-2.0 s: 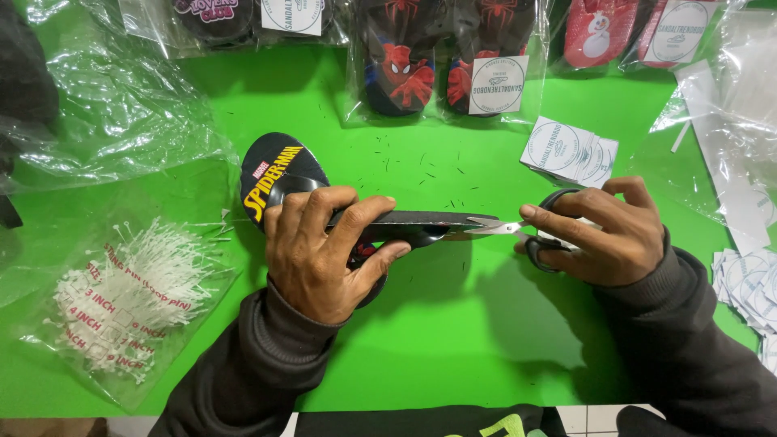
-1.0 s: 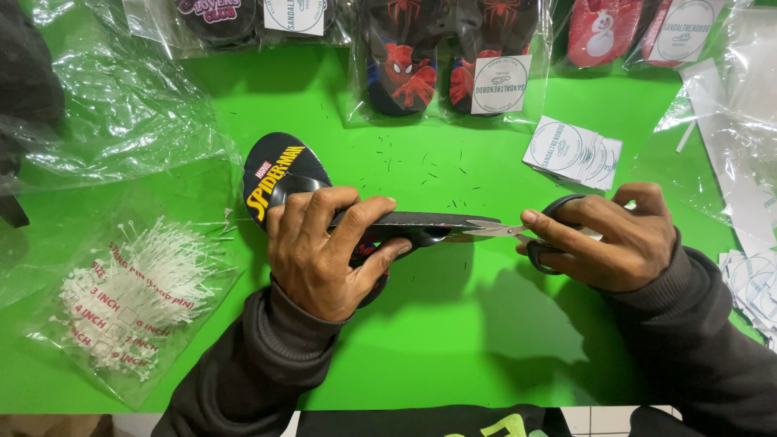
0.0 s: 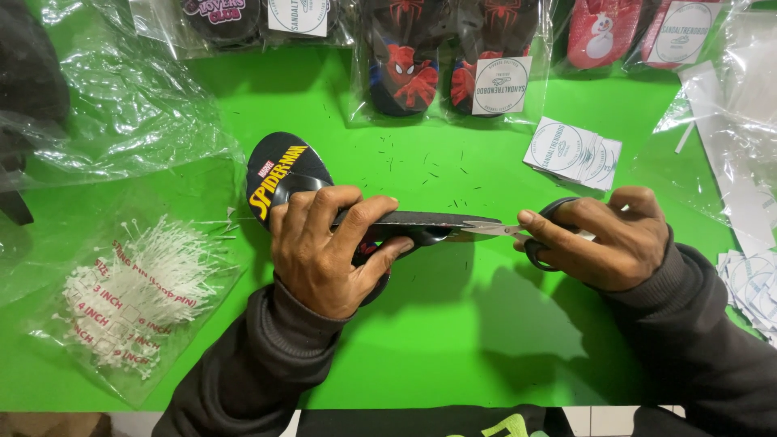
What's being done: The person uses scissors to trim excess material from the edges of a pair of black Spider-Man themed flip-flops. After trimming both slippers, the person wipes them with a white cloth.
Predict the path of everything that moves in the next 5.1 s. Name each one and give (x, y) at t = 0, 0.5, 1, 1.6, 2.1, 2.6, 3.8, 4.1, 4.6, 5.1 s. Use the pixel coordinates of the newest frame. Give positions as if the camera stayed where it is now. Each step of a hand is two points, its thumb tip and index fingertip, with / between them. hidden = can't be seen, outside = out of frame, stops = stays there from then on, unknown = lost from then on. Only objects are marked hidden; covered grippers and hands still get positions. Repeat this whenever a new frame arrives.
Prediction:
black-handled scissors: (517, 231) (519, 233) (519, 238) (515, 231) (512, 231) (509, 230) (548, 224) (558, 212) (530, 230) (483, 233)
right hand: (527, 232)/(528, 212) (524, 235)/(528, 215) (531, 243)/(525, 220) (522, 233)/(522, 211) (520, 234)/(517, 211) (519, 235)/(512, 211) (551, 260)/(539, 217) (585, 248)/(548, 230) (528, 269)/(520, 215) (506, 257)/(501, 215)

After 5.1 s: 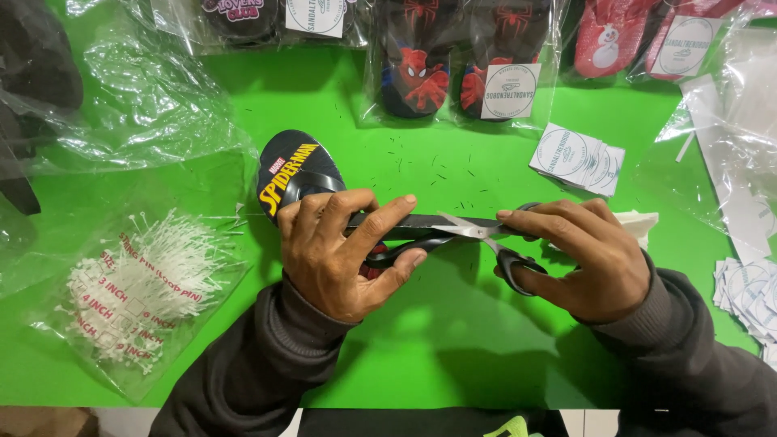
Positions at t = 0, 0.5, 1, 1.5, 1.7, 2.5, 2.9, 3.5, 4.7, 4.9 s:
black Spider-Man flip-flop: (404, 229) (404, 237) (406, 240) (404, 247) (404, 244) (410, 235) stops
black-handled scissors: (489, 235) (465, 237) (474, 244) (468, 272) (463, 272) (488, 280) (523, 234) stops
left hand: (423, 249)/(408, 204) (413, 238)/(411, 218) (412, 240)/(412, 222) (426, 262)/(425, 242) (423, 258)/(424, 235) (424, 252)/(417, 216) (424, 241)/(417, 207) stops
right hand: (511, 260)/(508, 218) (493, 258)/(488, 238) (548, 232)/(524, 231) (527, 299)/(505, 264) (513, 302)/(515, 253) (518, 291)/(502, 251) (539, 242)/(551, 213) (538, 233)/(543, 209) (531, 230)/(534, 209) (529, 230)/(531, 210)

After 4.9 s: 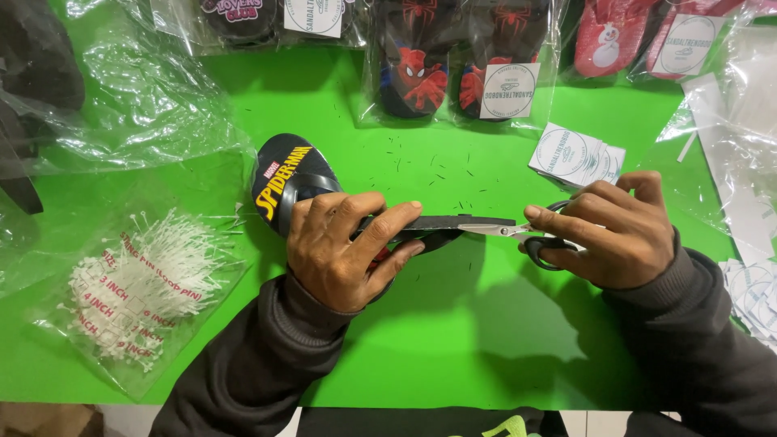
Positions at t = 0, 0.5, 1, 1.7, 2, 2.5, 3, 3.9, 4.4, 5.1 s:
black-handled scissors: (517, 231) (516, 230) (513, 230) (510, 229) (508, 229) (494, 233) (516, 224) stops
right hand: (528, 229)/(530, 209) (530, 233)/(530, 211) (523, 236)/(522, 210) (520, 235)/(522, 207) (519, 236)/(519, 206) (511, 235)/(509, 207) (527, 237)/(535, 203) (521, 230)/(525, 199) (520, 233)/(524, 202) (526, 228)/(528, 201)

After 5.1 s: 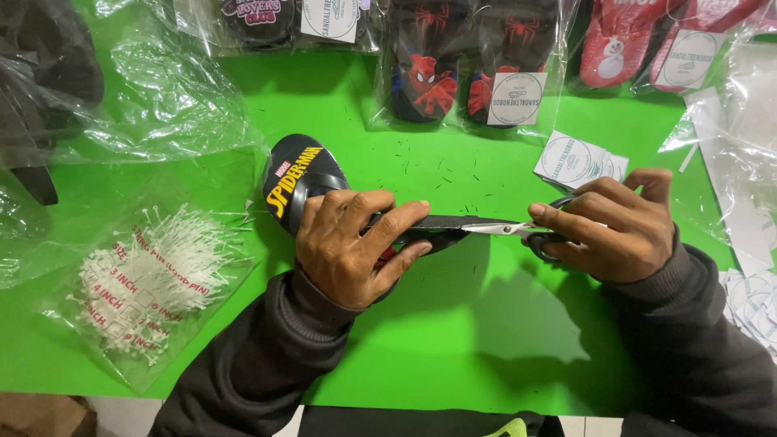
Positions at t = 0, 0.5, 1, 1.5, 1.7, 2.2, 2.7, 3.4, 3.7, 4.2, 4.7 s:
black Spider-Man flip-flop: (419, 228) (418, 229) (417, 228) (419, 228) (419, 228) (419, 229) (420, 229) (418, 230) (418, 230) (410, 259) (391, 282)
black-handled scissors: (520, 229) (518, 229) (515, 231) (513, 231) (512, 230) (510, 231) (510, 231) (508, 231) (512, 230) (542, 246) (481, 271)
left hand: (429, 238)/(420, 207) (429, 238)/(421, 207) (428, 238)/(420, 207) (429, 239)/(421, 206) (429, 239)/(420, 206) (429, 239)/(420, 207) (429, 240)/(420, 207) (429, 240)/(421, 207) (429, 241)/(419, 208) (404, 232)/(408, 217) (394, 238)/(398, 238)
right hand: (531, 232)/(533, 206) (533, 229)/(535, 207) (528, 240)/(527, 210) (523, 237)/(528, 209) (525, 235)/(526, 209) (524, 238)/(524, 210) (522, 236)/(523, 212) (520, 234)/(522, 213) (523, 238)/(529, 217) (558, 262)/(551, 222) (501, 283)/(490, 248)

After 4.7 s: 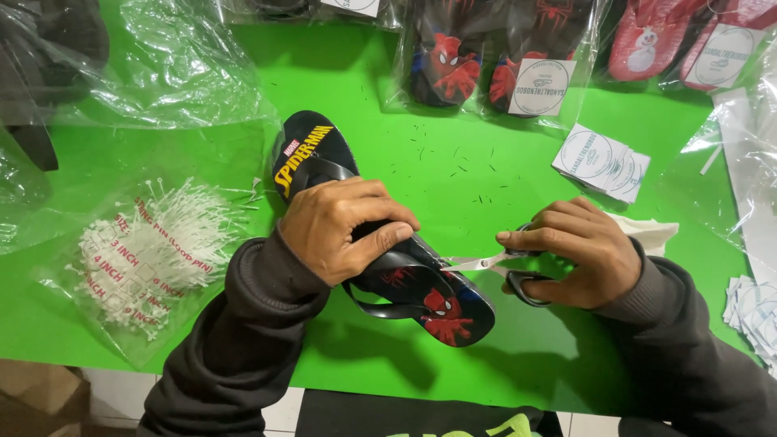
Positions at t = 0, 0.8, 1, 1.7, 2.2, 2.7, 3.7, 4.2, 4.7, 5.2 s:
black Spider-Man flip-flop: (403, 269) (402, 266) (403, 266) (402, 263) (402, 259) (402, 260) (406, 258) (474, 166) (427, 177) (409, 187)
black Spider-Man flip-flop: (321, 172) (321, 172) (321, 172) (321, 172) (321, 172) (321, 172) (321, 172) (321, 172) (366, 218) (355, 218)
black-handled scissors: (493, 263) (490, 263) (491, 262) (489, 261) (490, 260) (498, 259) (518, 258) (609, 169) (543, 187) (515, 241)
left hand: (410, 224)/(413, 225) (411, 223)/(414, 220) (411, 222)/(414, 219) (412, 222)/(415, 219) (410, 218)/(413, 215) (407, 216)/(412, 214) (412, 218)/(411, 209) (294, 148)/(303, 139) (370, 190)/(339, 171) (401, 200)/(348, 175)
right hand: (512, 276)/(504, 241) (509, 272)/(499, 246) (508, 271)/(499, 243) (502, 286)/(495, 248) (503, 283)/(497, 244) (511, 276)/(504, 245) (504, 291)/(503, 237) (566, 206)/(590, 172) (517, 226)/(533, 186) (533, 275)/(526, 227)

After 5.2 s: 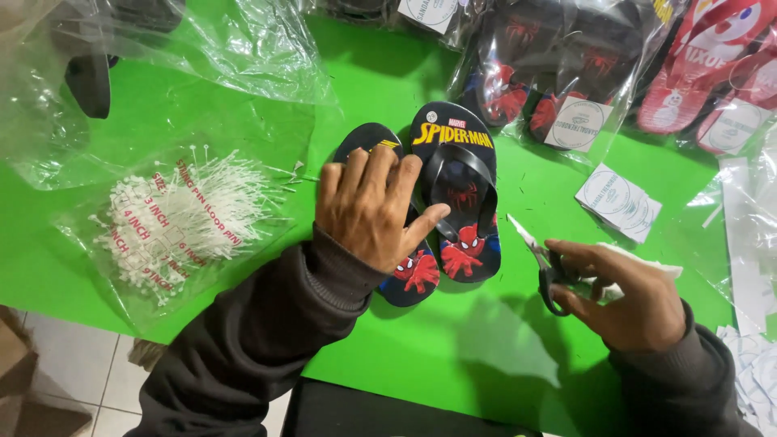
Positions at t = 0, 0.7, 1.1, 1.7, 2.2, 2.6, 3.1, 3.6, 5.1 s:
black Spider-Man flip-flop: (459, 192) (451, 202) (425, 226) (363, 244) (392, 233) (405, 226) (409, 224) (465, 222) (473, 200)
black Spider-Man flip-flop: (388, 216) (374, 199) (339, 223) (290, 234) (320, 228) (330, 225) (334, 226) (388, 218) (395, 208)
black-handled scissors: (543, 260) (535, 342) stops
white cloth: (631, 269) (631, 269) (614, 278) (594, 284) (578, 289) (560, 222) (527, 241) (589, 271) (479, 287)
left hand: (447, 203)/(406, 171) (416, 185)/(402, 188) (369, 215)/(358, 205) (309, 232)/(296, 224) (340, 219)/(328, 214) (355, 212)/(342, 205) (360, 208)/(350, 205) (426, 203)/(413, 198) (453, 288)/(477, 172)
right hand: (552, 295)/(554, 248) (567, 355)/(567, 327) (617, 295)/(610, 273) (389, 141)/(371, 121) (590, 302)/(561, 300) (570, 225)/(550, 220) (549, 231)/(522, 244) (607, 275)/(580, 274) (500, 300)/(481, 303)

